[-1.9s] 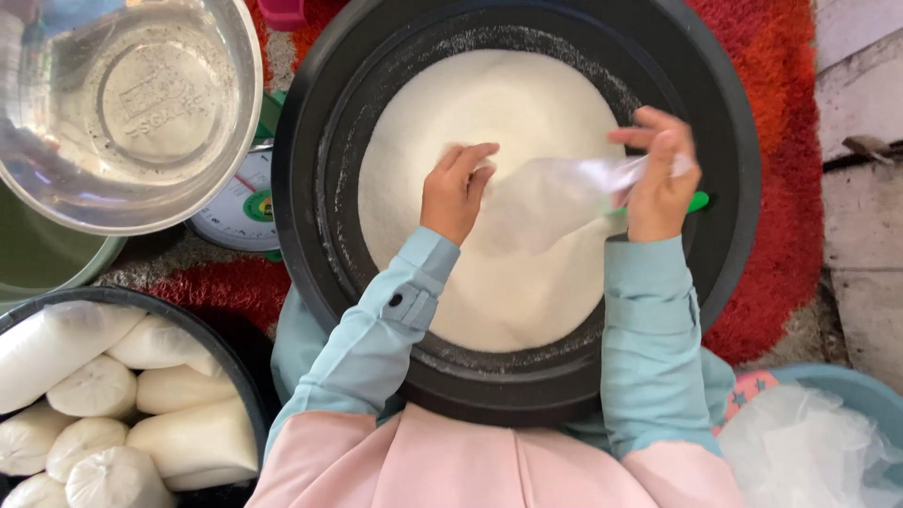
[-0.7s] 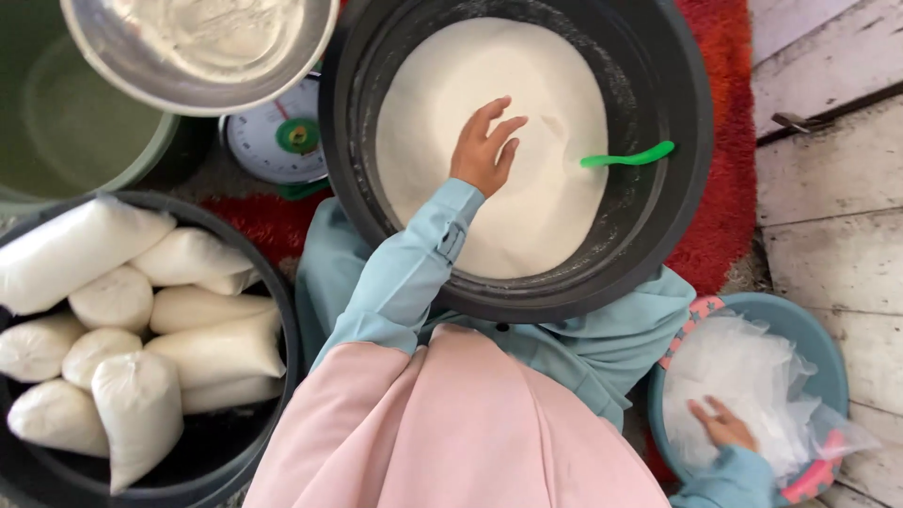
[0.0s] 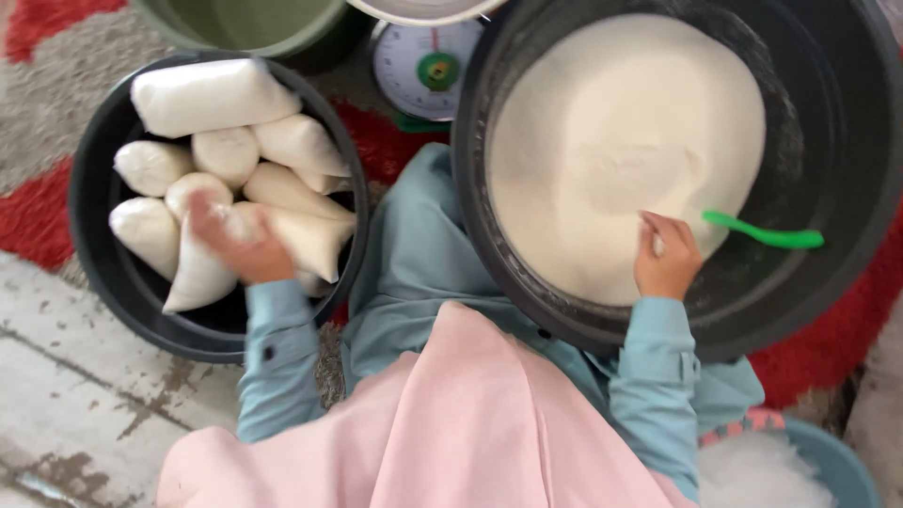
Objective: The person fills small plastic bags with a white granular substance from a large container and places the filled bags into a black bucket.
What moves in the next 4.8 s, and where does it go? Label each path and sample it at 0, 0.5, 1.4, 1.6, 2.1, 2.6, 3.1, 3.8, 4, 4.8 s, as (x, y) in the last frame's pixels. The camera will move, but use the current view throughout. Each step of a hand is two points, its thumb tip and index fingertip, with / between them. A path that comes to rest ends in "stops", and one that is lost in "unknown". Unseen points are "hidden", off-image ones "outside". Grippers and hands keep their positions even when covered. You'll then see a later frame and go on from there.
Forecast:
plastic bag of white granules: (206, 262) (206, 241) (267, 201) (537, 165) (661, 156) (682, 146) (691, 146) (695, 147) (687, 147) (680, 151)
left hand: (268, 198)/(207, 188) (249, 261)/(181, 206) (275, 209)/(207, 179) (590, 203)/(551, 105) (686, 190)/(684, 113) (704, 148)/(701, 134) (717, 120)/(714, 122) (717, 130)/(716, 127) (716, 110)/(712, 114) (696, 148)/(692, 140)
right hand: (640, 218)/(640, 214) (633, 225)/(632, 216) (667, 231)/(666, 221) (690, 232)/(689, 223) (717, 189)/(730, 172) (713, 139)/(720, 120) (720, 135)/(732, 116) (715, 139)/(738, 116) (719, 139)/(734, 122) (728, 143)/(728, 130)

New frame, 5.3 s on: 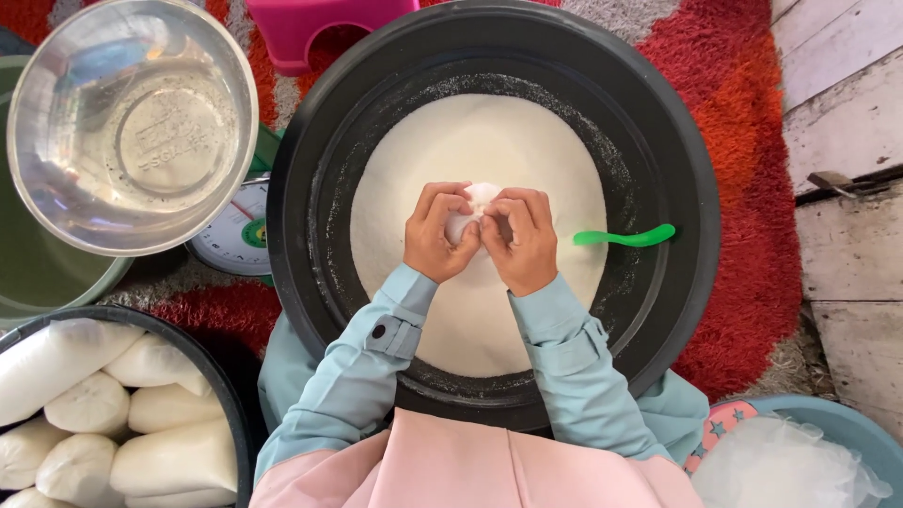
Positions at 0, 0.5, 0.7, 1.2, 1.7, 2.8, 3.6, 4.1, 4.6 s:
plastic bag of white granules: (477, 212) (480, 215) (481, 218) (487, 221) (488, 218) (494, 218) stops
left hand: (477, 220)/(468, 215) (480, 223)/(470, 217) (484, 228)/(474, 220) (485, 228)/(480, 224) (491, 224)/(484, 217) (494, 221)/(491, 220) (497, 224)/(495, 225) (494, 226)/(492, 221) (494, 225)/(489, 214)
right hand: (486, 214)/(487, 212) (494, 217)/(489, 207) (494, 224)/(487, 206) (498, 231)/(488, 211) (500, 218)/(503, 212) (510, 217)/(508, 209) (506, 221)/(505, 208) (519, 216)/(522, 202) (508, 209)/(508, 205)

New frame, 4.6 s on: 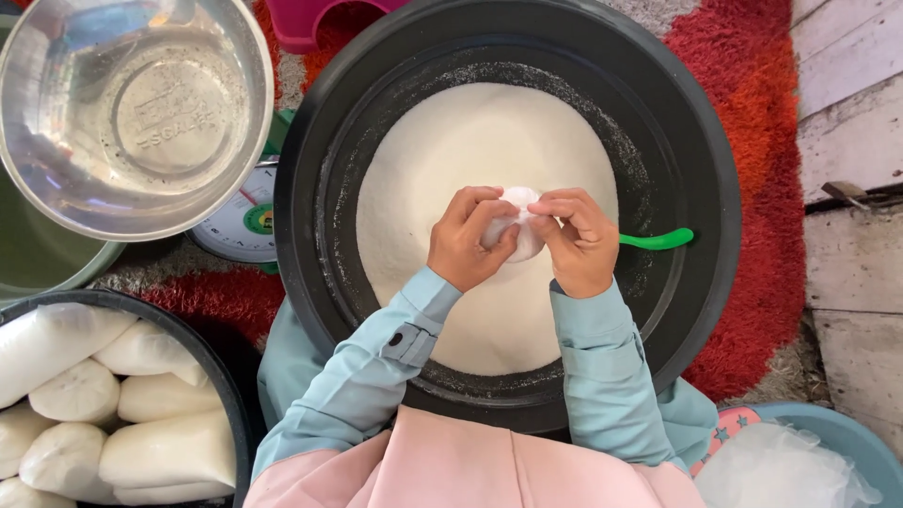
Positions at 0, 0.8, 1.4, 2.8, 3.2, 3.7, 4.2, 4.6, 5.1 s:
plastic bag of white granules: (518, 223) (509, 216) (514, 215) (512, 225) (511, 230) (514, 229) (521, 236) (516, 239) (514, 243)
left hand: (513, 227)/(509, 216) (487, 206)/(490, 204) (501, 211)/(501, 201) (510, 229)/(507, 205) (503, 224)/(503, 217) (498, 226)/(494, 218) (527, 235)/(532, 225) (509, 251)/(514, 221) (479, 237)/(518, 216)
right hand: (530, 211)/(531, 207) (525, 210)/(527, 210) (522, 208)/(527, 207) (531, 213)/(530, 208) (534, 233)/(542, 208) (534, 258)/(560, 190) (566, 230)/(569, 229) (526, 239)/(528, 232) (582, 254)/(571, 208)

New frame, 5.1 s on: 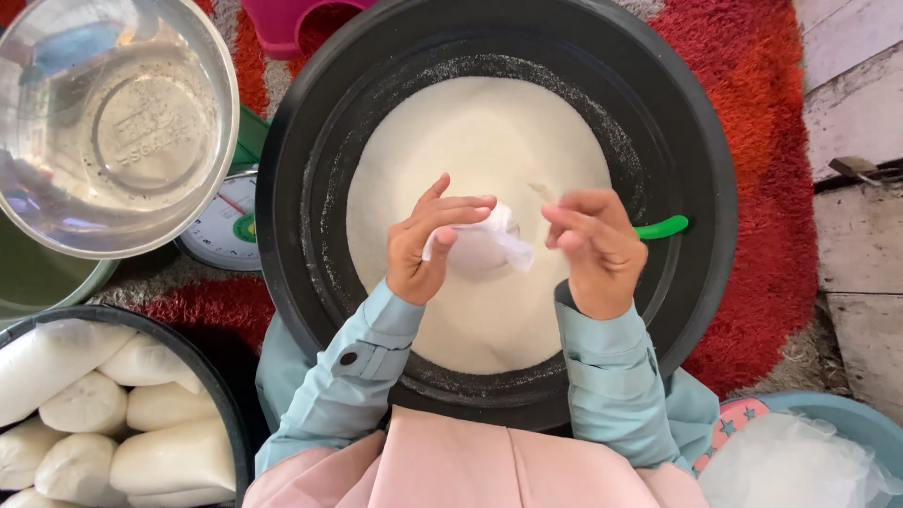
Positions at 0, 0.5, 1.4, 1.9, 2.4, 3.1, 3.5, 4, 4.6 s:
plastic bag of white granules: (483, 240) (491, 244) (461, 204) (514, 184) (522, 194) (605, 182) (621, 183) stops
left hand: (443, 237)/(488, 212) (525, 284)/(507, 187) (368, 208)/(428, 235) (397, 210)/(448, 242) (413, 200)/(461, 225) (460, 178)/(450, 192) (451, 176)/(460, 178) (454, 181)/(458, 178) (450, 184)/(460, 178)
right hand: (553, 248)/(543, 200) (533, 251)/(510, 232) (543, 180)/(544, 151) (604, 171)/(553, 152) (608, 161)/(560, 155) (690, 167)/(685, 153) (702, 160)/(730, 156) (711, 188)/(736, 164) (713, 193)/(739, 165)

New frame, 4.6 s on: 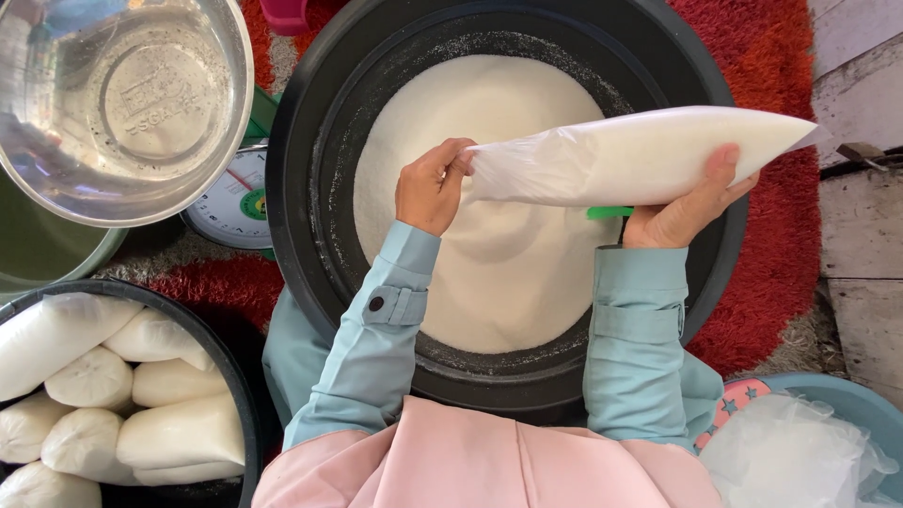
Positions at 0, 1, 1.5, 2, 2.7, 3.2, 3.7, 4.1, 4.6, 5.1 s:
plastic bag of white granules: (642, 157) (654, 161) (656, 163) (662, 164) (681, 168) (685, 171) (670, 168) (664, 169) (660, 171) (648, 179)
left hand: (463, 156)/(474, 150) (469, 155)/(485, 156) (470, 156)/(487, 156) (471, 157)/(488, 157) (493, 164)/(509, 164) (499, 162)/(515, 162) (487, 155)/(503, 155) (484, 155)/(500, 157) stops
right hand: (729, 163)/(752, 140) (741, 168)/(769, 144) (748, 170)/(771, 146) (749, 171)/(771, 146) (775, 181)/(808, 157) (791, 187)/(813, 157) (784, 189)/(794, 147) (780, 186)/(791, 145) (783, 190)/(787, 146) (770, 180)/(786, 154)

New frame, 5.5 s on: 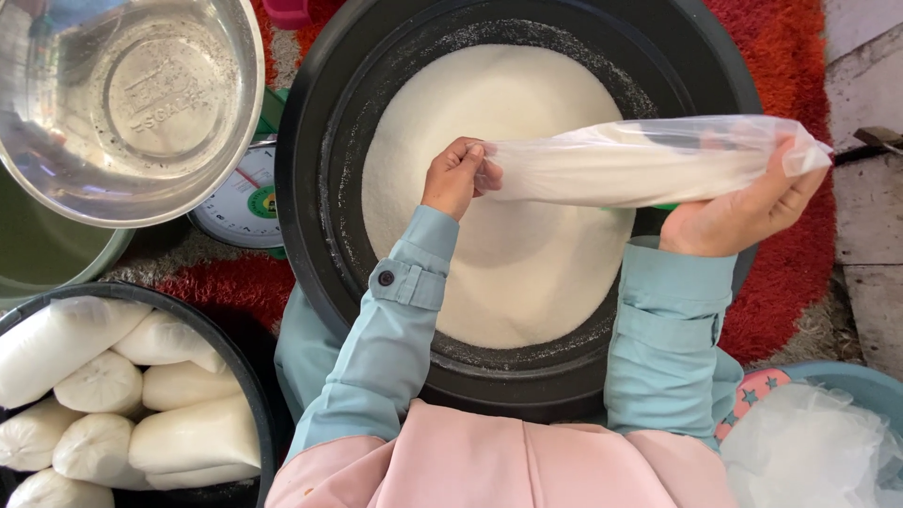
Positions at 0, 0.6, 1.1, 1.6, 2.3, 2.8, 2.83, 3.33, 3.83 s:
plastic bag of white granules: (649, 162) (614, 139) (639, 150) (623, 135) (646, 96) (635, 121) (629, 126) (650, 118) (673, 123)
left hand: (476, 147)/(492, 150) (454, 139)/(471, 137) (473, 158)/(487, 153) (464, 159)/(479, 148) (466, 157)/(479, 150) (470, 155)/(482, 142) (469, 153)/(481, 141) (467, 150)/(478, 132) (488, 144)/(480, 118)
right hand: (788, 154)/(779, 144) (748, 112)/(737, 114) (769, 107)/(755, 102) (748, 146)/(753, 65) (850, 29)/(830, 32) (788, 42)/(780, 40) (777, 50)/(770, 44) (756, 109)/(751, 49) (823, 10)/(843, 17)

